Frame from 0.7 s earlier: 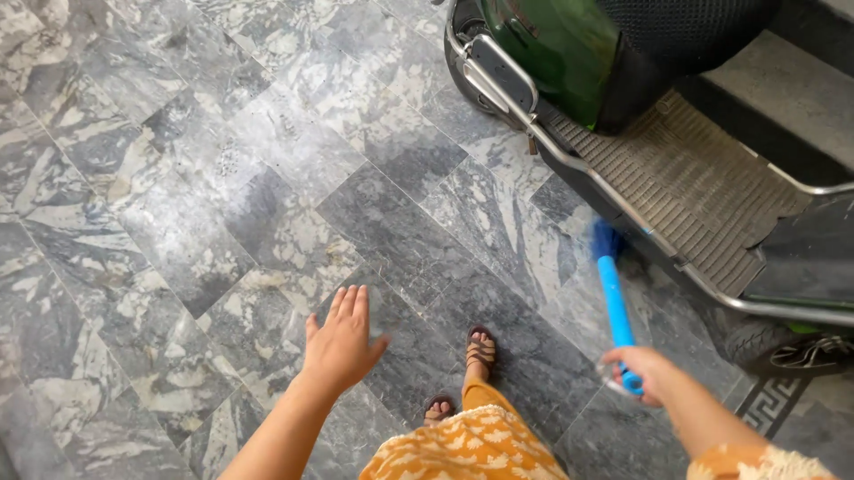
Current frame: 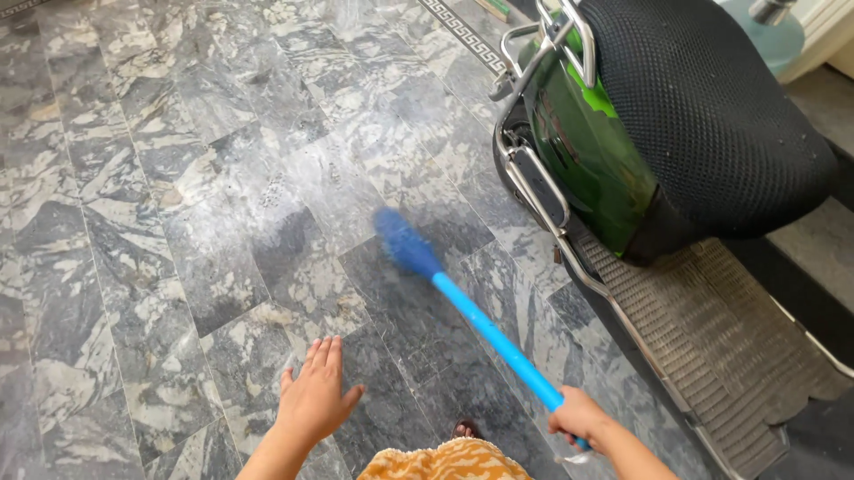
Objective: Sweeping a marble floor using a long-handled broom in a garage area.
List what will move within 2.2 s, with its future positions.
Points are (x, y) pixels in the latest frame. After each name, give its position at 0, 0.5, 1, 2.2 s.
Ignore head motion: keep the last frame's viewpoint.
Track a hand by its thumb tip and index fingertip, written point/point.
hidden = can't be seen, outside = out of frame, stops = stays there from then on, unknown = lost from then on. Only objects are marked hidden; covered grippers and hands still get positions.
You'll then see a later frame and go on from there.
blue long-handled broom: (478, 320) (525, 346) (358, 327) (308, 233)
left hand: (360, 389)/(334, 337) (307, 388)/(281, 342) (221, 336)/(198, 298) (210, 210)/(183, 185)
right hand: (550, 428)/(550, 411) (556, 448)/(561, 447) (407, 402)/(413, 400) (383, 265)/(386, 258)

